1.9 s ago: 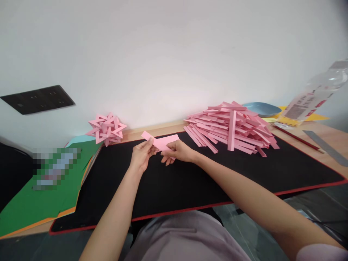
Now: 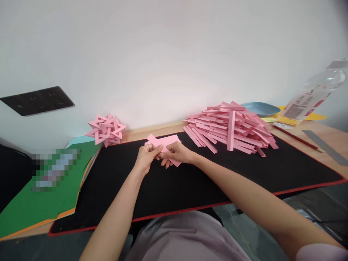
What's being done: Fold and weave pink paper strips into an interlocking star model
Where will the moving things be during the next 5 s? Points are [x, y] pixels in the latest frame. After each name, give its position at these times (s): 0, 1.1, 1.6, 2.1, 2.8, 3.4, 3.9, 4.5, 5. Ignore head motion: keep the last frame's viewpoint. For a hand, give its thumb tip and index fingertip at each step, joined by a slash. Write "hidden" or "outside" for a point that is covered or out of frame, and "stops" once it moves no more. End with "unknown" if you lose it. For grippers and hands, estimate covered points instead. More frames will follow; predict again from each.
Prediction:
pink paper strip: [163, 150] [164, 150] [155, 145] [153, 144] [148, 141] [154, 143] [156, 144] [158, 143] [160, 142]
left hand: [164, 146]/[162, 152] [160, 142]/[158, 148] [158, 142]/[156, 145] [164, 148]/[161, 148] [157, 143]/[152, 141] [163, 146]/[159, 145] [164, 149]/[162, 145] [159, 146]/[155, 144] [150, 142]/[142, 139]
right hand: [159, 155]/[161, 159] [160, 155]/[165, 158] [159, 155]/[164, 158] [161, 151]/[162, 155] [161, 150]/[167, 150] [163, 147]/[164, 145] [165, 147]/[161, 144] [168, 147]/[162, 142] [171, 146]/[164, 141]

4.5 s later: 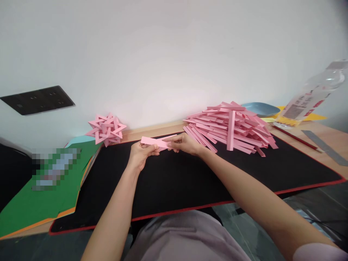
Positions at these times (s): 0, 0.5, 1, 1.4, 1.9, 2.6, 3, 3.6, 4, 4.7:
pink paper strip: [158, 143] [159, 142] [167, 135] [159, 141] [158, 144] [162, 143] [162, 143] [161, 143] stops
left hand: [159, 146]/[155, 143] [150, 142]/[142, 139] [147, 139]/[145, 141] [158, 139]/[159, 145] [157, 140]/[155, 141] [158, 141]/[157, 141] [160, 142]/[159, 141] [165, 147]/[161, 142] stops
right hand: [168, 146]/[162, 142] [170, 145]/[164, 141] [172, 140]/[174, 142] [167, 141]/[169, 149] [165, 146]/[166, 150] [167, 142]/[170, 151] [165, 151]/[167, 152] [166, 155]/[167, 154] [166, 157]/[166, 155] [163, 155]/[162, 158]

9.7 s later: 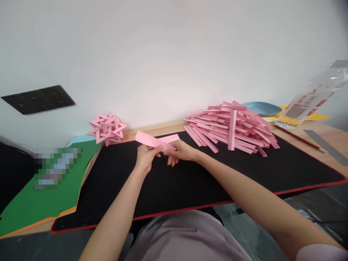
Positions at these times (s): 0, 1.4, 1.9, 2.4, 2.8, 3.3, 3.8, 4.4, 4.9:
pink paper strip: [155, 142] [160, 144] [167, 147] [168, 148] [168, 148] [168, 148] [168, 148] [173, 152] [174, 153]

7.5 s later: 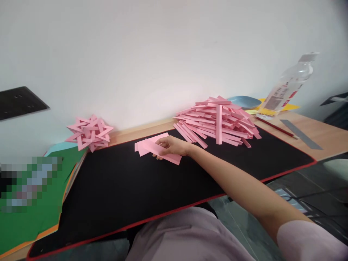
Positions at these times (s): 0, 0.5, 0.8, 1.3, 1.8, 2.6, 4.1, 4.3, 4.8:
pink paper strip: [160, 151] [159, 151] [160, 148] [150, 150] [152, 154] [153, 155] [142, 150] stops
right hand: [159, 157]/[154, 150] [158, 157]/[155, 152] [158, 152]/[156, 151] [158, 154]/[158, 155] [160, 157]/[162, 159] [161, 157]/[164, 158] [150, 159]/[152, 162] [150, 159]/[153, 161] [149, 156]/[159, 158]

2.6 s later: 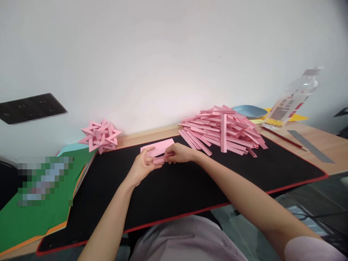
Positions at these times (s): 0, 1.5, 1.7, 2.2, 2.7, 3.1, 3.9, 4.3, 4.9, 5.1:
pink paper strip: [159, 159] [150, 154] [150, 154] [151, 155] [153, 152] [150, 151] [143, 149] [160, 163] [156, 169] [159, 155]
left hand: [161, 165]/[157, 149] [157, 156]/[155, 157] [157, 156]/[155, 157] [156, 155]/[157, 155] [157, 153]/[159, 155] [155, 151]/[158, 153] [145, 148]/[146, 152] [162, 159]/[160, 160] [163, 161]/[162, 167] [156, 156]/[155, 162]
right hand: [167, 161]/[169, 162] [157, 163]/[158, 165] [157, 163]/[159, 165] [156, 160]/[165, 162] [158, 156]/[167, 157] [163, 156]/[165, 158] [166, 154]/[165, 152] [159, 151]/[161, 154] [161, 154]/[162, 154] [166, 143]/[165, 146]

